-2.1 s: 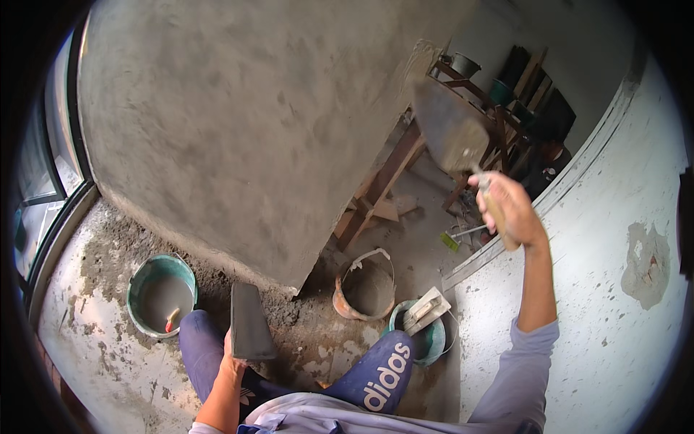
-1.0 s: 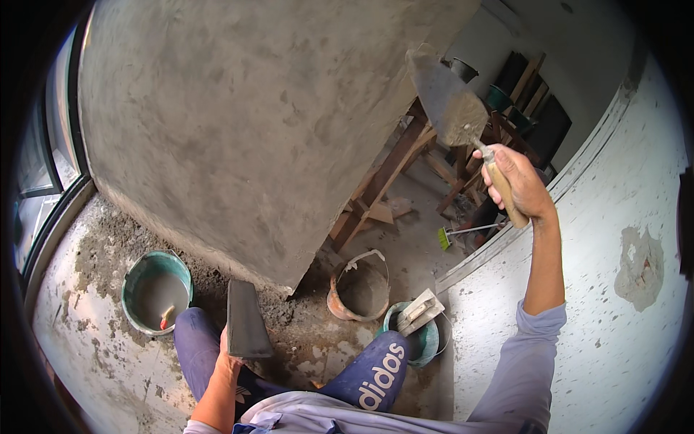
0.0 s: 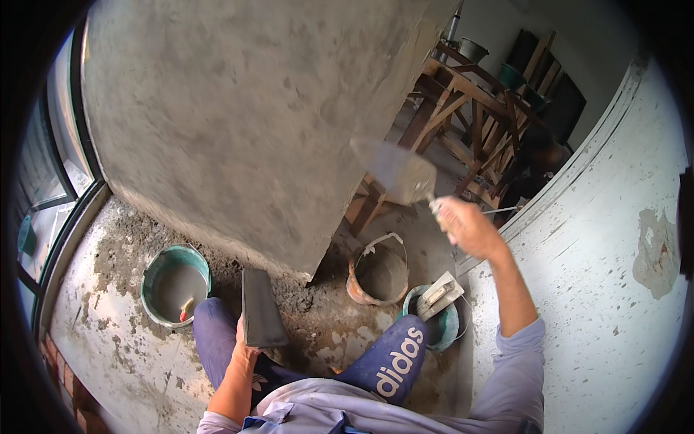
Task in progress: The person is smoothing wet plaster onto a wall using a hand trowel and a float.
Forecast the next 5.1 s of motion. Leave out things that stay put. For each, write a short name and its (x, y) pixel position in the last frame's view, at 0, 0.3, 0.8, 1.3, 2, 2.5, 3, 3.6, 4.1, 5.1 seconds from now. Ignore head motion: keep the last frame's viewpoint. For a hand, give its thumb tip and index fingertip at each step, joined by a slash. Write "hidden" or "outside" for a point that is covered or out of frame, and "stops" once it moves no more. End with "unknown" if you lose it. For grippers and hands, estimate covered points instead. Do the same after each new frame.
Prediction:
pointed trowel with wooden handle: (413, 183) (424, 160) (396, 213) (464, 174) (352, 295) (346, 297) (348, 295) (346, 300) (348, 299) (327, 332)
dark rectangular plastering float: (261, 309) (259, 309) (260, 311) (281, 178) (399, 49) (378, 97) (323, 213) (349, 154) (330, 171) (257, 280)
left hand: (255, 310)/(261, 300) (248, 310)/(257, 305) (260, 316)/(263, 306) (272, 174)/(261, 130) (403, 39)/(422, 5) (377, 97)/(399, 59) (320, 224)/(331, 195) (345, 159)/(360, 120) (328, 173)/(337, 134) (245, 288)/(254, 272)
right hand: (439, 210)/(438, 213) (450, 193)/(436, 196) (420, 237)/(420, 232) (476, 220)/(455, 212) (356, 317)/(347, 326) (352, 320)/(345, 329) (353, 319)/(346, 329) (344, 330)/(344, 325) (347, 328)/(348, 325) (351, 346)/(353, 333)

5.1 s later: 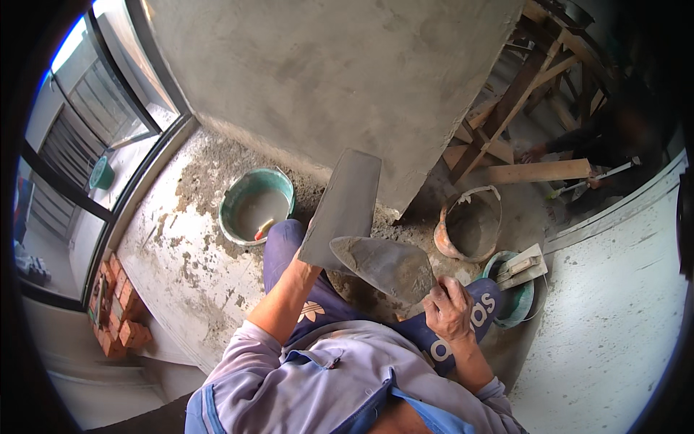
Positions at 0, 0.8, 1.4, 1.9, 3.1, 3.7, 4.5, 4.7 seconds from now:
pointed trowel with wooden handle: (403, 276) (404, 268) (518, 151) (558, 107) (573, 154) (463, 244) stops
dark rectangular plastering float: (344, 208) (349, 197) (370, 248) (361, 246) (487, 49) (423, 153) (399, 202) (427, 128)
left hand: (329, 214)/(342, 199) (337, 190)/(348, 175) (363, 233)/(378, 219) (355, 229)/(369, 217) (470, 47)/outside (419, 164)/(432, 134) (397, 202)/(408, 177) (421, 133)/(430, 99)
right hand: (423, 297)/(430, 283) (420, 294)/(425, 283) (515, 213)/(520, 196) (554, 169)/(557, 155) (563, 199)/(555, 185) (459, 274)/(450, 270) (449, 270)/(440, 273) (453, 274)/(444, 280)

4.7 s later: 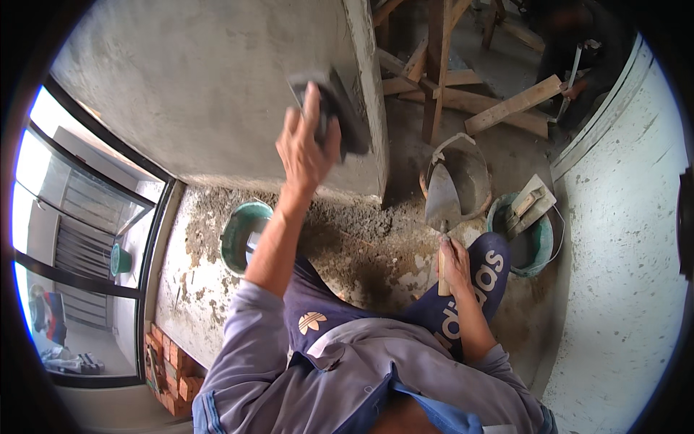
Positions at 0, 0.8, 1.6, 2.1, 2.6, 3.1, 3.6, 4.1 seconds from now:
pointed trowel with wooden handle: (444, 212) (521, 146) (478, 134) (477, 138) (474, 137) (471, 137) (482, 138) (498, 139)
dark rectangular plastering float: (332, 114) (319, 89) (340, 210) (351, 173) (353, 211) (324, 211) (333, 128) (346, 154)
left hand: (332, 121)/(317, 86) (319, 83)/(300, 43) (331, 201)/(309, 195) (325, 170)/(324, 162) (341, 208)/(337, 200) (311, 205)/(310, 196) (303, 140)/(304, 135) (321, 156)/(320, 149)
right hand: (445, 241)/(439, 250) (534, 204)/(514, 190) (508, 162)/(483, 159) (502, 166)/(478, 161) (498, 166)/(475, 160) (497, 163)/(472, 158) (505, 169)/(482, 162) (515, 178)/(497, 166)

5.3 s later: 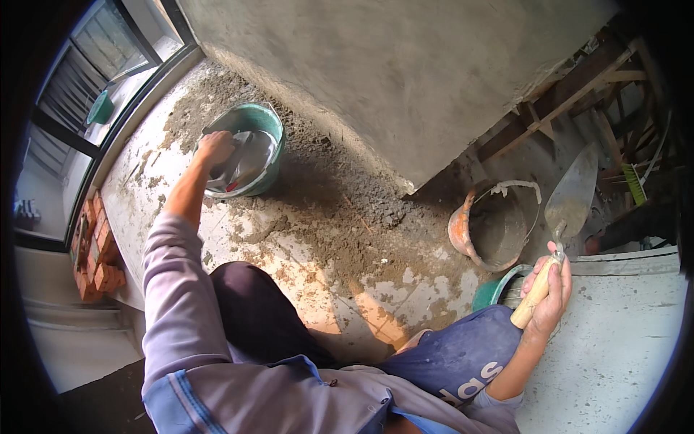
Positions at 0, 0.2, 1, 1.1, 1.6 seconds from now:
pointed trowel with wooden handle: (566, 214) (557, 200) (577, 240) stops
dark rectangular plastering float: (228, 161) (223, 154) (408, 163) (423, 141) (400, 173)
left hand: (229, 148)/(226, 144) (231, 146)/(225, 141) (396, 149)/(396, 137) (411, 121)/(412, 115) (389, 163)/(386, 148)
right hand: (556, 264)/(551, 242) (550, 250)/(542, 228) (568, 280)/(558, 258) stops

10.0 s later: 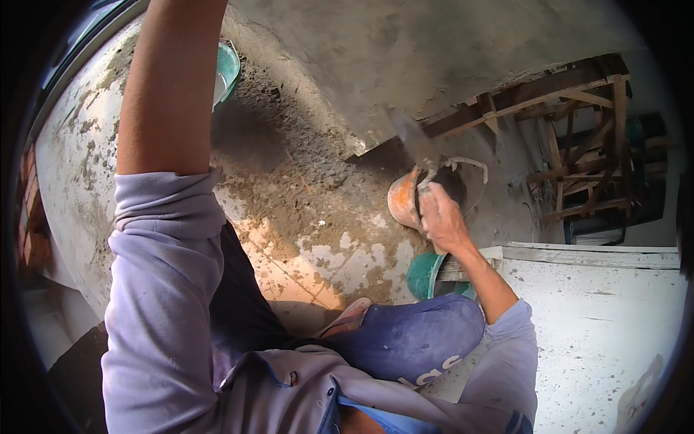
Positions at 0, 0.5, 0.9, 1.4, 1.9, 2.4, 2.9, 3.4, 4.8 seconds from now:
pointed trowel with wooden handle: (423, 152) (442, 137) (549, 197) (496, 199) (488, 183) (487, 177) (475, 194) (454, 178) (555, 125)
dark rectangular plastering float: hidden hidden (292, 103) (327, 118) (369, 102) (529, 17) (345, 72) (364, 142) (331, 140)
right hand: (424, 196)/(425, 187) (443, 184)/(440, 175) (541, 237)/(520, 214) (487, 230)/(469, 214) (484, 206)/(464, 191) (483, 201)/(463, 187) (476, 241)/(483, 225) (463, 227)/(479, 206) (557, 187)/(546, 173)

